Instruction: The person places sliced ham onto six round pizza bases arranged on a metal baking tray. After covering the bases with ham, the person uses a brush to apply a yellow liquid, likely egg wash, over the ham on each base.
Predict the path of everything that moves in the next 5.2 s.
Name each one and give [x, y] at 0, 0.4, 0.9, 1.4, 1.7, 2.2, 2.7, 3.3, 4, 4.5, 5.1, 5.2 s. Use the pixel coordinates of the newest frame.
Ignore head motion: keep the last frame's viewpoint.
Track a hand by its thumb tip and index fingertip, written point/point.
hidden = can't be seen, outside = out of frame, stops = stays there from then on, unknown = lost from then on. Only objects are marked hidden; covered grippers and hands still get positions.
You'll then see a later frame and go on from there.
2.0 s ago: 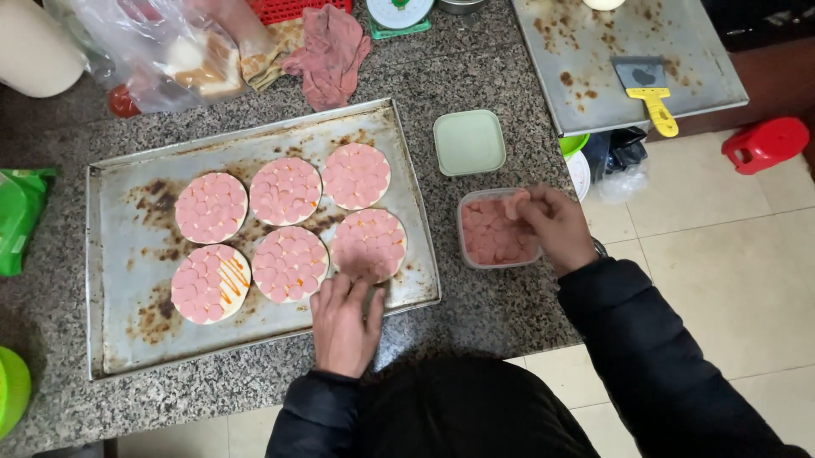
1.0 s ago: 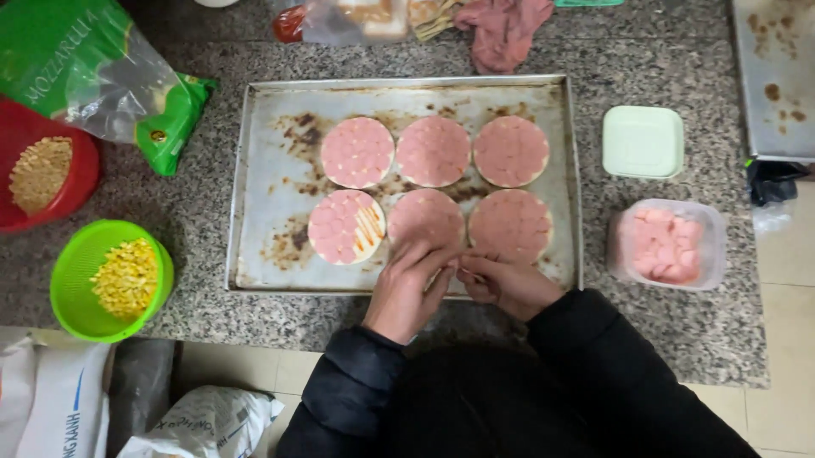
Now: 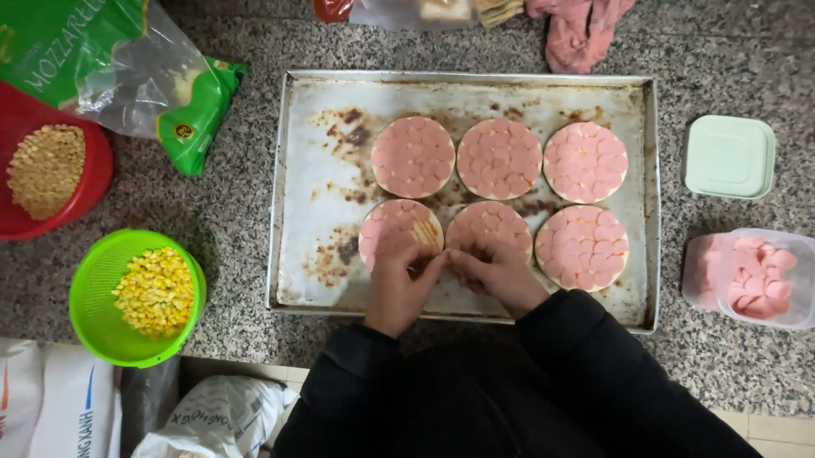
handful of pink ham slices: [455, 262] [470, 251] [472, 247] [478, 245] [469, 260] [470, 257] [474, 253] [470, 252] [463, 268] [468, 260] [463, 263] [457, 268]
left hand: [445, 258]/[440, 254] [418, 227]/[410, 227] [433, 223]/[420, 229] [427, 218]/[416, 226] [463, 245]/[461, 235] [444, 245]/[437, 249] [434, 234]/[420, 241] [437, 235]/[428, 244] [422, 250]/[414, 252] [429, 251]/[418, 257] [435, 254]/[427, 262] [454, 261]/[445, 263]
right hand: [451, 252]/[453, 261] [469, 239]/[463, 242] [469, 238]/[469, 233] [483, 231]/[477, 237] [466, 242]/[459, 240] [472, 243]/[469, 243] [473, 248]/[472, 245] [470, 242]/[465, 242] [455, 264]/[454, 266] [471, 255]/[472, 252] [462, 257]/[461, 257] [459, 262]/[460, 261]

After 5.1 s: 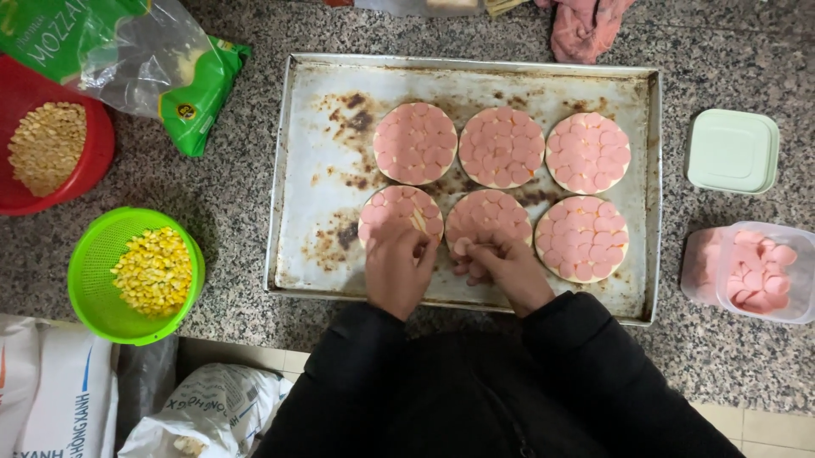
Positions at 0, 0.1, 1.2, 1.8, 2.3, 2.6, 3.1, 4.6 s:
left hand: [438, 242]/[430, 250] [456, 249]/[447, 250] [419, 249]/[407, 251] [417, 253]/[409, 257] [451, 252]/[450, 250] [449, 251]/[445, 251] [421, 220]/[417, 214] [544, 282]/[534, 282]
right hand: [464, 246]/[464, 246] [461, 252]/[462, 250] [471, 254]/[475, 241] [473, 251]/[471, 232] [461, 252]/[454, 237] [455, 247]/[455, 246] [467, 237]/[458, 237] [766, 277]/[772, 270]

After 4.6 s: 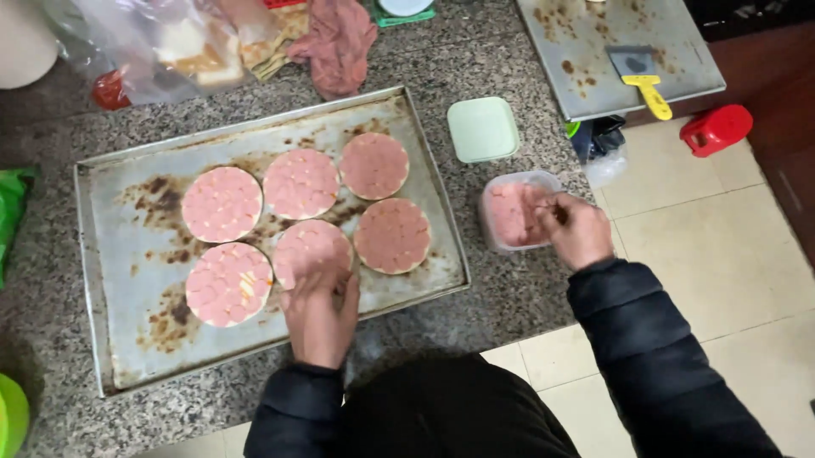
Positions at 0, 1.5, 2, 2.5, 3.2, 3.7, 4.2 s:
small stack of pink ham slices: hidden [506, 202] [386, 274] [293, 289] [298, 283] [297, 285] [272, 289]
left hand: [357, 281]/[349, 284] [421, 279]/[409, 292] [381, 279]/[381, 271] [266, 302]/[265, 299] [244, 273]/[247, 279] [268, 277]/[259, 287] [259, 280]/[254, 283]
right hand: [540, 211]/[543, 204] [514, 204]/[509, 188] [378, 271]/[371, 271] [290, 281]/[295, 286] [296, 281]/[300, 284] [295, 283]/[300, 282] [280, 284]/[285, 287]

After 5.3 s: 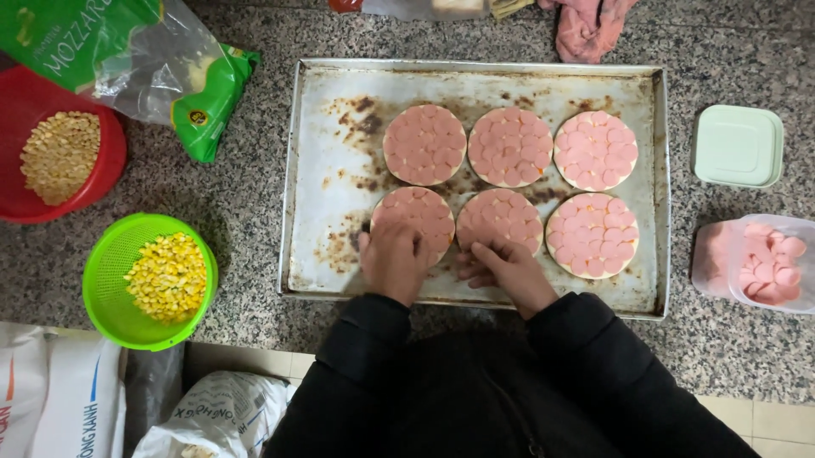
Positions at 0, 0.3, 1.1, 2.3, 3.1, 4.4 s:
pale green plastic lid: [739, 146] [739, 146] [739, 146] [739, 146] [739, 146] outside
clear plastic container of ham: [758, 261] [758, 261] [758, 261] [758, 261] [762, 262] [723, 239]
left hand: [428, 239]/[418, 248] [427, 233]/[414, 254] [390, 257]/[386, 252] [732, 316]/[719, 300] [780, 276]/[728, 228] [801, 209]/outside
right hand: [472, 243]/[465, 252] [470, 245]/[464, 253] [504, 253]/[497, 254] [777, 281]/[773, 283] [812, 288]/[787, 273] [790, 248]/[767, 250]

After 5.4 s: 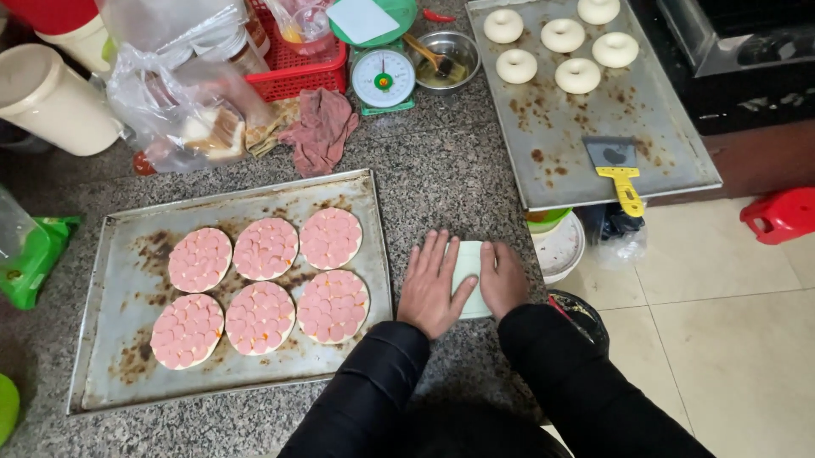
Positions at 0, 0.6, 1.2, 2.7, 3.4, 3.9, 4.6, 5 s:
pale green plastic lid: [463, 279] [464, 238] [453, 207] [460, 162] stops
clear plastic container of ham: [463, 285] [464, 245] [452, 216] [458, 178] stops
clear piping bag of yellow sauce: [287, 25] [287, 25] [287, 25] [287, 25] [273, 8] [281, 3] outside [385, 170]
left hand: [474, 279]/[457, 239] [471, 232]/[454, 201] [485, 244]/[474, 208] [379, 160]/[394, 164] [284, 9]/[296, 18] [291, 6]/[297, 6] outside [382, 217]/[381, 172]
right hand: [487, 242]/[486, 251] [493, 203]/[500, 208] [513, 201]/[522, 193] [397, 144]/[394, 104] [403, 139]/[431, 107] [426, 147]/[455, 114] [389, 131]/[430, 92] [323, 143]/[335, 148]

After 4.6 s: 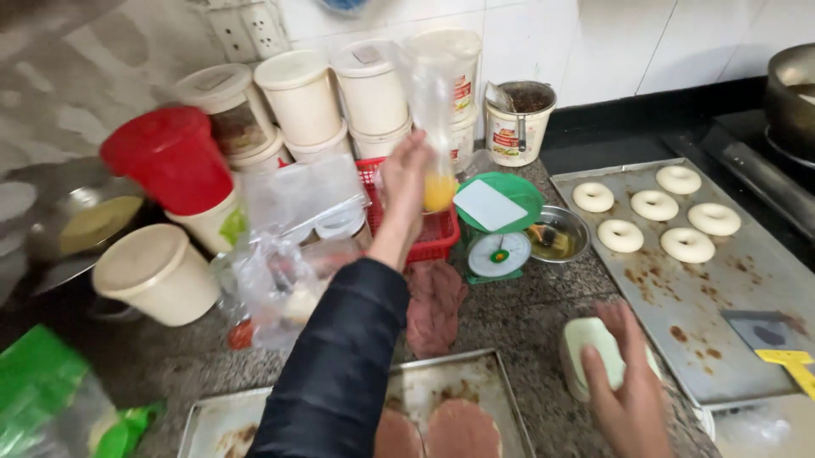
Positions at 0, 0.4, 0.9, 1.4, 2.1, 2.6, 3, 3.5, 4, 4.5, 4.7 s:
clear piping bag of yellow sauce: [433, 134] [644, 437] outside outside outside outside outside outside outside [381, 426] [393, 408]
left hand: [427, 149]/[423, 132] outside/[585, 400] outside outside outside outside outside outside outside [391, 393]/[424, 436] [403, 380]/[434, 422]
right hand: [587, 349]/[620, 301] [611, 420]/[603, 413] outside [532, 424]/outside outside outside outside outside outside outside outside

